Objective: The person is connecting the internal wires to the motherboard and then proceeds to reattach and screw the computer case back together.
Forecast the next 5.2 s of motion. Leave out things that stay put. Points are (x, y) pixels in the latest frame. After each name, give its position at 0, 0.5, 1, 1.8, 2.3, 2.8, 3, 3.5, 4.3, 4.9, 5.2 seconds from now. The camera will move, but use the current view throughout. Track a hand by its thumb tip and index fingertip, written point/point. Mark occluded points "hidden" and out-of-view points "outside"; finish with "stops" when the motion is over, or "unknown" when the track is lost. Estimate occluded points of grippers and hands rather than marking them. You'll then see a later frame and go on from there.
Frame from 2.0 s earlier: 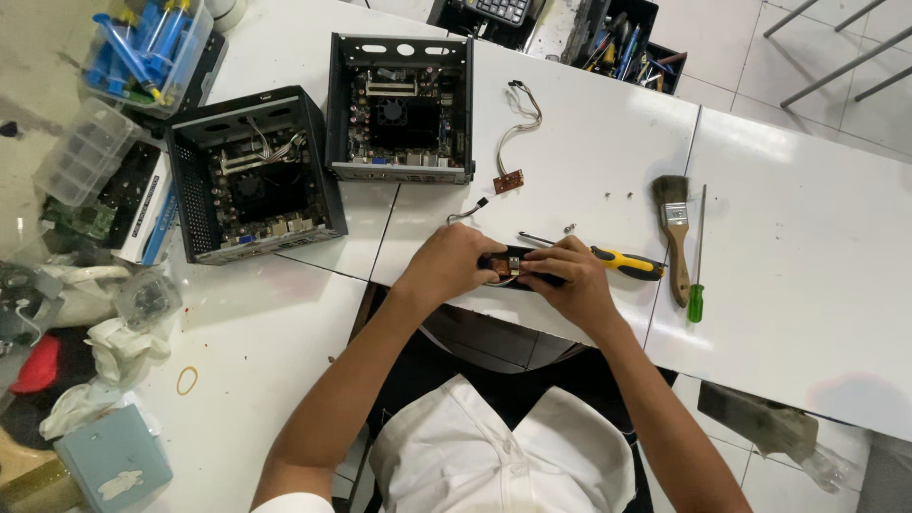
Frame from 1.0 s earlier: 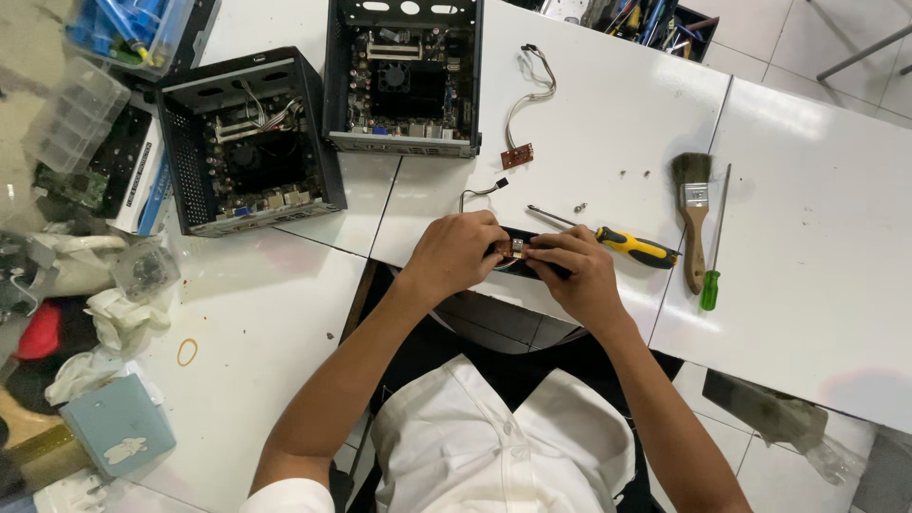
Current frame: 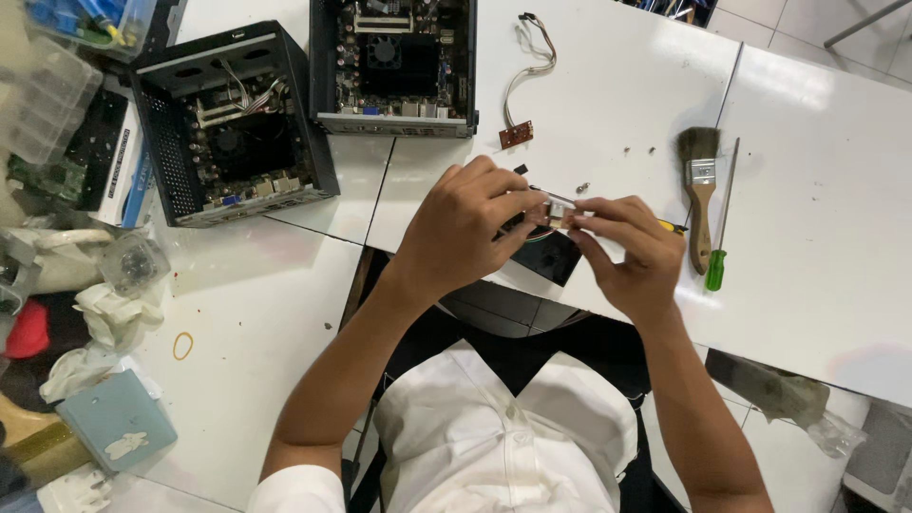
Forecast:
black plastic front panel: (530, 247) (527, 242) (505, 238) (509, 244) (511, 247) (511, 245) (508, 247) (504, 239) stops
small USB circuit board with cable: (556, 212) (604, 212) (536, 241) stops
left hand: (535, 224)/(541, 204) (511, 230)/(501, 201) (486, 255)/(477, 249) (537, 257)/(538, 232) (532, 255)/(529, 245) (532, 251)/(532, 251) (535, 251)/(535, 252) (537, 248)/(534, 248) (533, 238)/(537, 219) (530, 243)/(531, 247) (533, 243)/(536, 252)
right hand: (568, 228)/(574, 221) (619, 229)/(625, 228) (554, 254)/(548, 246) (558, 252)/(555, 247) (574, 233)/(573, 224) (579, 233)/(579, 225) (570, 234)/(569, 227) (569, 235)/(568, 227) (565, 241)/(562, 232) stops

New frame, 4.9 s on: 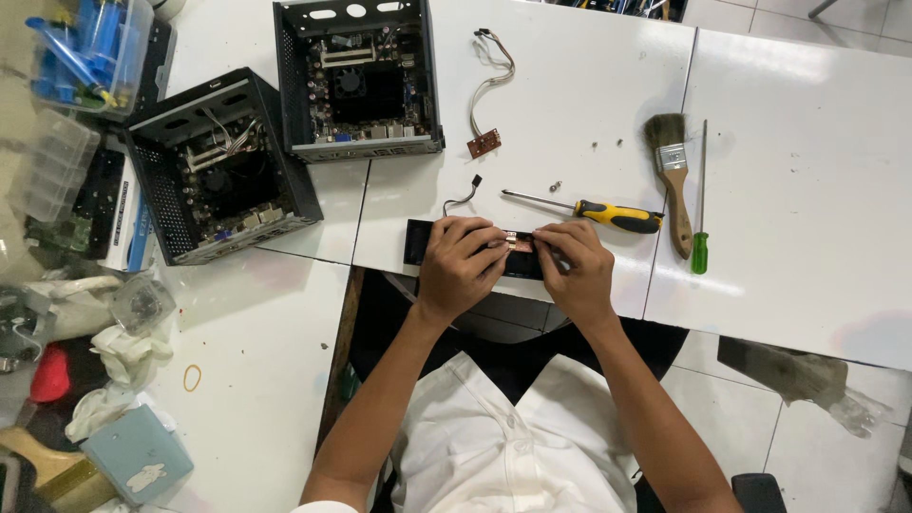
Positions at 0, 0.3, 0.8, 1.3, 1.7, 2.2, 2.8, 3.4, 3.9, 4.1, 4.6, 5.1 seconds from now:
left hand: (507, 245)/(507, 250) (509, 245)/(512, 254) (506, 249)/(503, 253) (508, 255)/(504, 255) (511, 253)/(502, 230) stops
right hand: (538, 239)/(535, 232) (538, 237)/(535, 232) (538, 237)/(536, 230) (538, 239)/(536, 233) (538, 240)/(534, 235) (530, 247)/(533, 233) (535, 255)/(530, 235) (531, 248)/(529, 233) (573, 190)/(568, 173) (570, 189)/(560, 175) (559, 202)/(558, 196) (531, 250)/(521, 236)

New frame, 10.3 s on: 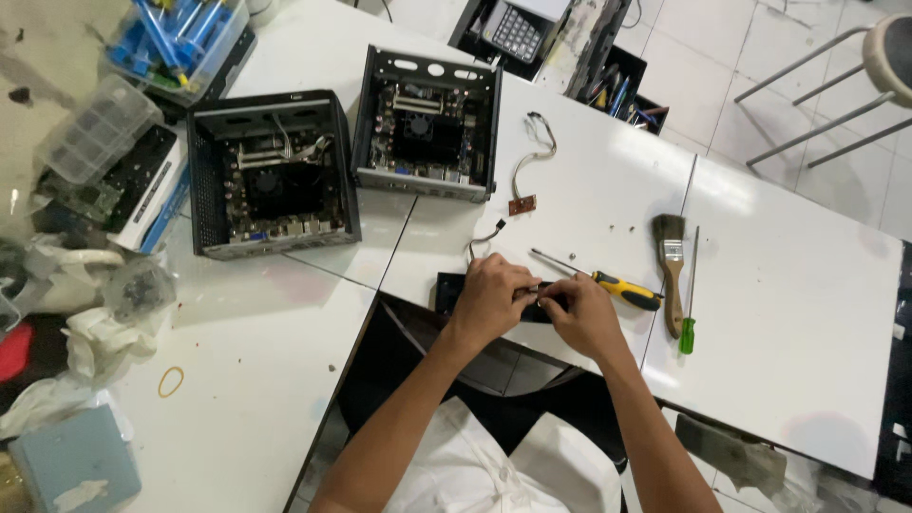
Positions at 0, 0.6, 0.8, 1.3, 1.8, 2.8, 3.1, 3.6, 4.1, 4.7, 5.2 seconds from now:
yellow and black screwdriver: (606, 282) (606, 282) (606, 282) (606, 282) (606, 282) (607, 287) (627, 284) (637, 298) (628, 306) stops
left hand: (535, 298)/(538, 287) (534, 300)/(538, 285) (533, 299)/(537, 288) (538, 300)/(541, 281) (538, 296)/(537, 295) (539, 303)/(541, 302) (541, 299)/(536, 302) (545, 301)/(548, 301) (540, 299)/(538, 307) stops
right hand: (545, 304)/(545, 298) (542, 302)/(542, 299) (543, 303)/(543, 300) (543, 302)/(543, 298) (545, 300)/(546, 296) (626, 306)/(618, 285) (649, 300)/(652, 276) (660, 311)/(660, 292) (650, 321)/(652, 299) (641, 321)/(645, 297) (640, 324)/(637, 300)

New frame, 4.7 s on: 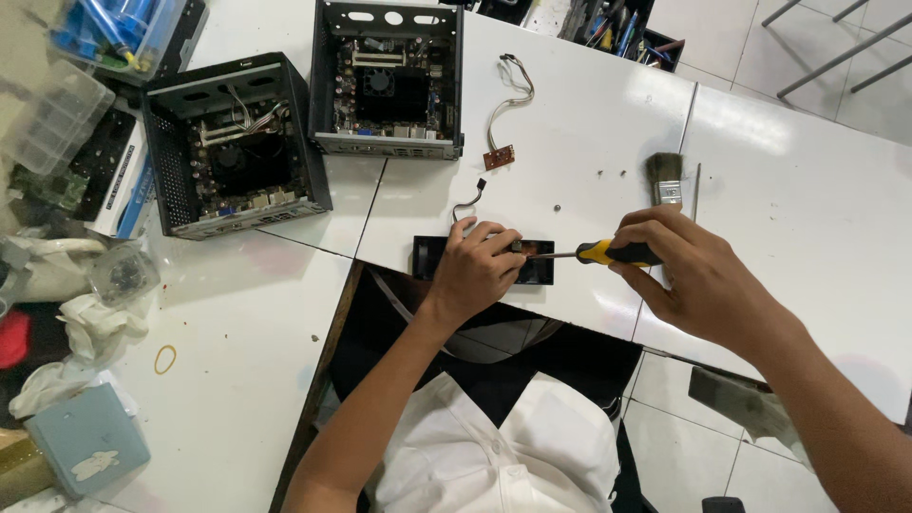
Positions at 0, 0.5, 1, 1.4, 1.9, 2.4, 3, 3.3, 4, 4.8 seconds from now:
yellow and black screwdriver: (596, 252) (593, 256) (585, 246) (583, 244) (583, 242) (578, 248) (565, 253) (562, 252) (539, 241) (557, 243)
left hand: (520, 255)/(519, 266) (519, 259)/(519, 264) (518, 259)/(518, 266) (519, 259)/(517, 266) (521, 260)/(519, 264) (519, 261)/(521, 264) (523, 275)/(526, 258) (519, 263)/(526, 255) (530, 289)/(531, 246) (531, 283)/(531, 250)
right hand: (615, 268)/(618, 242) (612, 271)/(608, 245) (595, 254)/(598, 232) (598, 252)/(597, 228) (601, 251)/(598, 227) (591, 257)/(589, 236) (568, 265)/(569, 243) (570, 274)/(569, 233) (541, 241)/(555, 229) (577, 261)/(566, 233)

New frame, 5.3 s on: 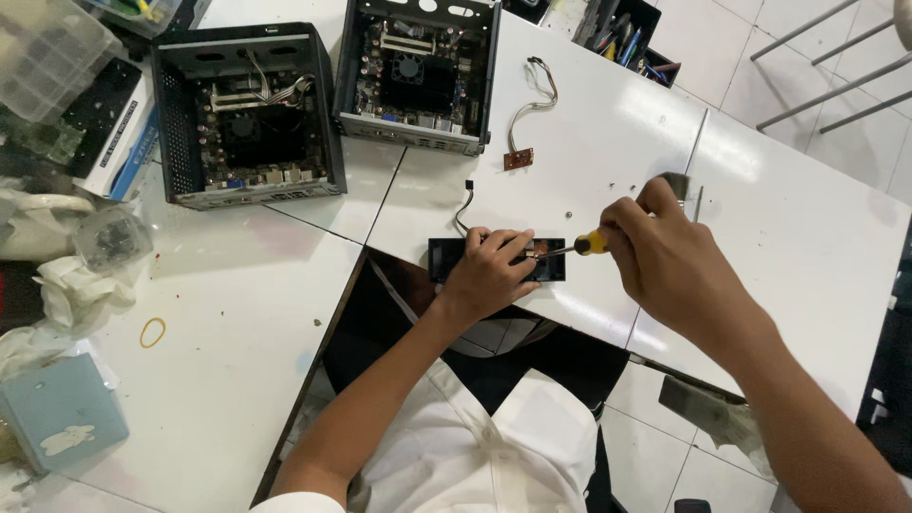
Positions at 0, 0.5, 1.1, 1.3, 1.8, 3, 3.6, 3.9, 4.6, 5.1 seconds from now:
yellow and black screwdriver: (590, 244) (586, 254) (578, 245) (575, 244) (588, 231) (568, 242) (662, 226) (711, 218) (711, 256) (708, 295)
small silver screw: (569, 215) (569, 215) (569, 215) (569, 215) (569, 215) (569, 215) (569, 215) (569, 215) (560, 221) (551, 227)
left hand: (537, 283)/(527, 266) (540, 281)/(531, 265) (540, 274)/(529, 261) (541, 272)/(529, 260) (541, 269)/(527, 260) (537, 268)/(522, 263) (543, 272)/(532, 251) (550, 276)/(545, 242) (542, 198)/(548, 209) (541, 226)/(545, 190)
right hand: (606, 231)/(612, 230) (601, 250)/(613, 244) (601, 250)/(596, 232) (597, 262)/(585, 231) (608, 207)/(617, 208) (584, 257)/(569, 234) (563, 227)/(574, 212) (764, 219)/(745, 217) (757, 261)/(742, 261) (796, 325)/(772, 319)

